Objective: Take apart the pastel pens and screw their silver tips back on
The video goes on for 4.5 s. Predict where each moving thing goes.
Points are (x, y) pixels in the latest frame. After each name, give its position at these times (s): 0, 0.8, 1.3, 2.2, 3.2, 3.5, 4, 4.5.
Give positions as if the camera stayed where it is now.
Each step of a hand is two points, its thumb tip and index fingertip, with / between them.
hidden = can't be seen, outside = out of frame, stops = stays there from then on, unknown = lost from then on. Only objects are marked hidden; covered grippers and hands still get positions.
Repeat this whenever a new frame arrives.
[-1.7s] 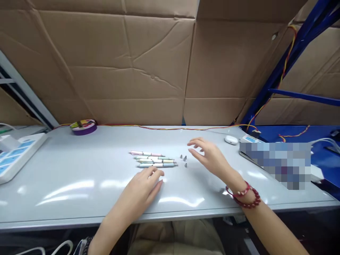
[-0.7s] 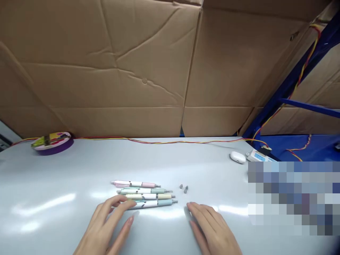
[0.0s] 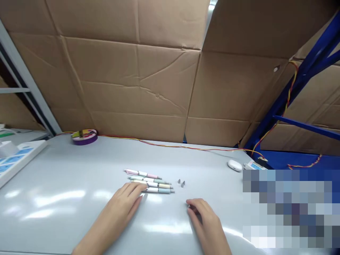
blue and white pen: (152, 190) (152, 197) (153, 200) (160, 210) (160, 227) (159, 228) (160, 222) (161, 223)
silver pen tip: (189, 205) (189, 208) (189, 207) (191, 214) (188, 228) (187, 231) (187, 219) (187, 221)
left hand: (140, 197)/(149, 190) (137, 200)/(146, 199) (140, 201)/(146, 204) (150, 209)/(155, 212) (161, 227)/(158, 237) (161, 228)/(157, 241) (159, 222)/(157, 233) (160, 224)/(158, 233)
right hand: (192, 208)/(186, 206) (192, 209)/(189, 211) (192, 210)/(187, 211) (194, 218)/(189, 216) (187, 230)/(183, 227) (185, 231)/(184, 236) (186, 227)/(183, 210) (187, 224)/(182, 215)

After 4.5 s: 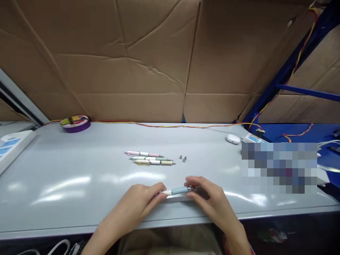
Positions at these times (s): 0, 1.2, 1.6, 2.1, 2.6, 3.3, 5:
blue and white pen: (166, 193) (165, 198) (168, 198) (139, 211) (118, 199) (128, 194) hidden
silver pen tip: (191, 188) (193, 197) (194, 194) (171, 175) (157, 183) (162, 184) hidden
left hand: (165, 193)/(164, 201) (166, 197)/(165, 203) (166, 204)/(169, 193) (127, 186)/(129, 208) (68, 222)/(99, 191) (105, 185)/(112, 200) unknown
right hand: (190, 190)/(185, 184) (188, 197)/(197, 209) (190, 196)/(189, 195) (195, 193)/(191, 186) (194, 185)/(189, 183) (194, 184)/(187, 186) unknown

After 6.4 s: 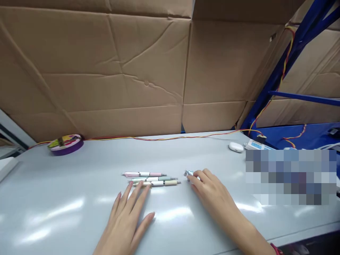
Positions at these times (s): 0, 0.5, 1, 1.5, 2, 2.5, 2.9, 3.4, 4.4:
cream yellow and white pen: (157, 183) (157, 193) (173, 210) (175, 215) (179, 222) (173, 229) (174, 235) (172, 232) (172, 228)
silver pen tip: (195, 183) (202, 190) (212, 199) (210, 210) (209, 214) (202, 220) (203, 220) (204, 219) (201, 217)
left hand: (148, 212)/(150, 187) (146, 208)/(149, 194) (153, 215)/(158, 218) (157, 219)/(162, 221) (160, 224)/(166, 231) (163, 231)/(159, 232) (163, 238)/(157, 244) (160, 238)/(154, 245) (162, 235)/(158, 239)
right hand: (198, 184)/(189, 182) (197, 187)/(192, 189) (213, 201)/(210, 200) (212, 212)/(207, 211) (208, 212)/(205, 215) (200, 218)/(204, 226) (201, 223)/(209, 243) (205, 222)/(200, 221) (202, 221)/(199, 220)

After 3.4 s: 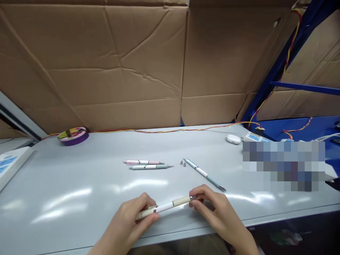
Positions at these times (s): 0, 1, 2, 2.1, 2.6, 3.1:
cream yellow and white pen: (165, 207) (165, 204) (156, 206) (154, 201) (137, 214) (138, 215)
silver pen tip: (193, 198) (191, 196) hidden hidden (163, 222) (165, 220)
left hand: (154, 212)/(149, 217) (156, 209)/(152, 212) (138, 199)/(141, 204) (126, 189)/(135, 190) (108, 196)/(114, 213) (109, 199)/(114, 219)
right hand: (194, 201)/(190, 200) (191, 200)/(189, 199) (186, 197)/(194, 223) (189, 200)/(189, 222) (213, 199)/(195, 210) (205, 198)/(194, 209)

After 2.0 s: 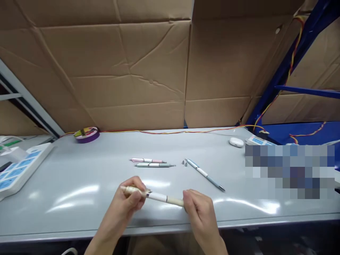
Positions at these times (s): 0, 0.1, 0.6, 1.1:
cream yellow and white pen: (157, 197) (156, 192) (140, 204) (141, 205)
left hand: (142, 188)/(144, 194) (133, 179)/(140, 181) (116, 187)/(122, 202) (117, 189)/(121, 207)
right hand: (185, 191)/(191, 215) (187, 193)/(187, 214) (210, 194)/(193, 204) (202, 194)/(192, 204)

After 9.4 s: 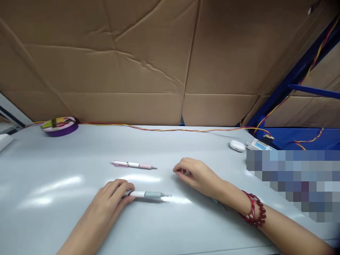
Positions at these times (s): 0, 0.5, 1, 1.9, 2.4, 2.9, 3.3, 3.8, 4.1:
green and white pen: (138, 194) (137, 189) (140, 191) (142, 200) (144, 205) (144, 207) (145, 209) (146, 209) (145, 206)
silver pen tip: (176, 171) (176, 177) (171, 181) (169, 189) (172, 195) (172, 197) (172, 200) (173, 200) (173, 195)
left hand: (133, 195)/(134, 194) (130, 195)/(133, 194) (132, 198)/(138, 197) (134, 202)/(140, 211) (143, 210)/(140, 220) (142, 208)/(138, 222) (144, 212)/(139, 224) (143, 212)/(138, 225) (142, 211)/(139, 222)
right hand: (181, 173)/(176, 176) (180, 179)/(176, 180) (173, 185)/(169, 183) (170, 190)/(167, 189) (171, 198)/(168, 200) (171, 199)/(169, 206) (170, 205)/(169, 202) (172, 204)/(173, 203) (170, 207)/(169, 197)

